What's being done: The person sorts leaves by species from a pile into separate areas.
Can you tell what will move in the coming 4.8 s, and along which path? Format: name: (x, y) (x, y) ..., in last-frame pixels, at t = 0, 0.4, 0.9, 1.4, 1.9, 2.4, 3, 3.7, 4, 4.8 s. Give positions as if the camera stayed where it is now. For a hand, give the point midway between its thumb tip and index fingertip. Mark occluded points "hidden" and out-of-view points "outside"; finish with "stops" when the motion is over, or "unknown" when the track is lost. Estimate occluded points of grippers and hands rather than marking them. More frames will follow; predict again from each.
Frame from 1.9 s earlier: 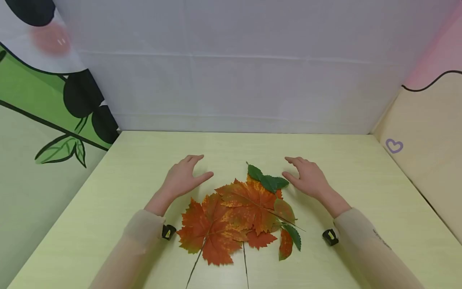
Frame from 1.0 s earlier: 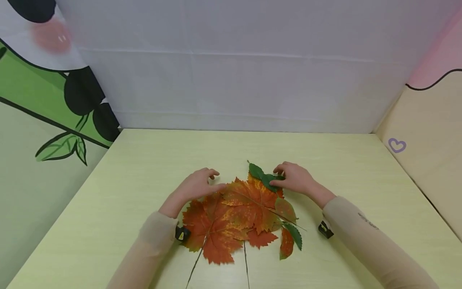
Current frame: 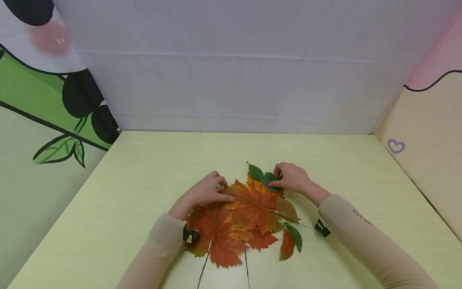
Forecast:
small green leaf: (270, 180) (271, 178) (270, 176) (282, 171) (302, 161) (312, 157) (326, 155) (333, 158) (336, 164) (336, 164)
left hand: (224, 194) (222, 192) (217, 193) (217, 192) (217, 191) (217, 192) (216, 192) (217, 192) (213, 195) (215, 195)
right hand: (266, 182) (268, 181) (268, 180) (277, 171) (296, 160) (307, 155) (322, 153) (328, 158) (332, 164) (333, 164)

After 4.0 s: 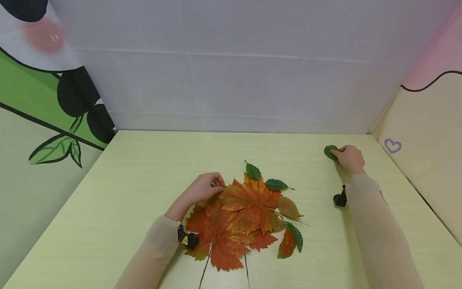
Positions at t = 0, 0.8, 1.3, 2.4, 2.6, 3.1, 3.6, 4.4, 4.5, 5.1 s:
right hand: (326, 153) (327, 153) (324, 150) (284, 172) (279, 176) (271, 181) (270, 184) (272, 184) (273, 184) (275, 182)

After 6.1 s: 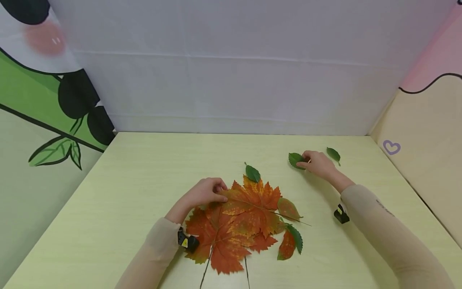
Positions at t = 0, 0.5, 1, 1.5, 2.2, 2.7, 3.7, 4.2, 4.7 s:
small green leaf: (297, 161) (302, 156) (307, 152) (315, 152) (321, 151) stops
right hand: (292, 164) (298, 159) (303, 153) (311, 152) (317, 154) (317, 159) (320, 159) (316, 157) (295, 156)

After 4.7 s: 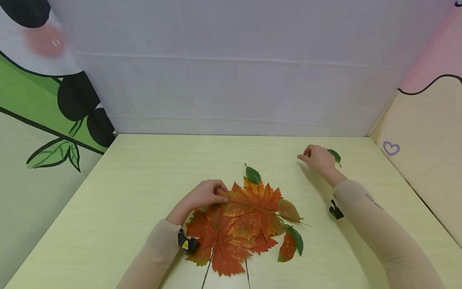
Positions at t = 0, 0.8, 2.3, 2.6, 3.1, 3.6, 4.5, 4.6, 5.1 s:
small green leaf: (253, 175) (253, 175) (253, 175) (256, 175) (263, 172) (269, 168) (282, 161) (284, 161) (296, 157)
right hand: (295, 157) (269, 162) (243, 173) (246, 174) (256, 171) (264, 168) (277, 162) (279, 162) (293, 157)

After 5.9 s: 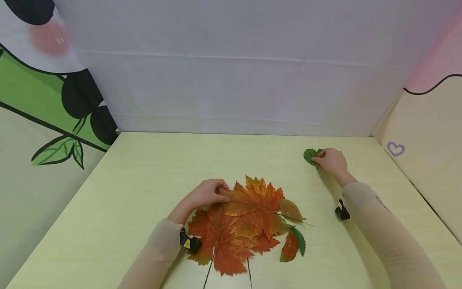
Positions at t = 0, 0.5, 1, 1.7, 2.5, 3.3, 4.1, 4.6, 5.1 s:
small orange oval leaf: (291, 210) (291, 210) (291, 210) (291, 210) (289, 209) (291, 205) (293, 201) (299, 197) (307, 193)
right hand: (308, 159) (309, 162) (312, 161) (302, 177) (285, 209) (283, 211) (288, 207) (296, 199) (304, 195)

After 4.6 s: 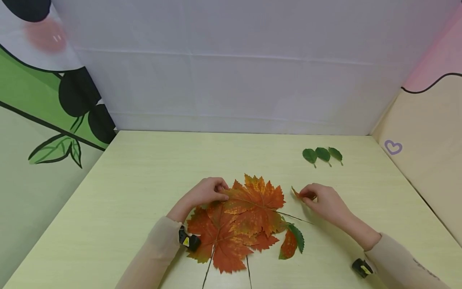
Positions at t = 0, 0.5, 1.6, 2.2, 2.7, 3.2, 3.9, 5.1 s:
small orange oval leaf: (298, 195) (305, 191) (331, 180) (347, 175) (351, 176) stops
right hand: (295, 197) (302, 193) (330, 179) (345, 174) (348, 174) (349, 173) (350, 172) (322, 187)

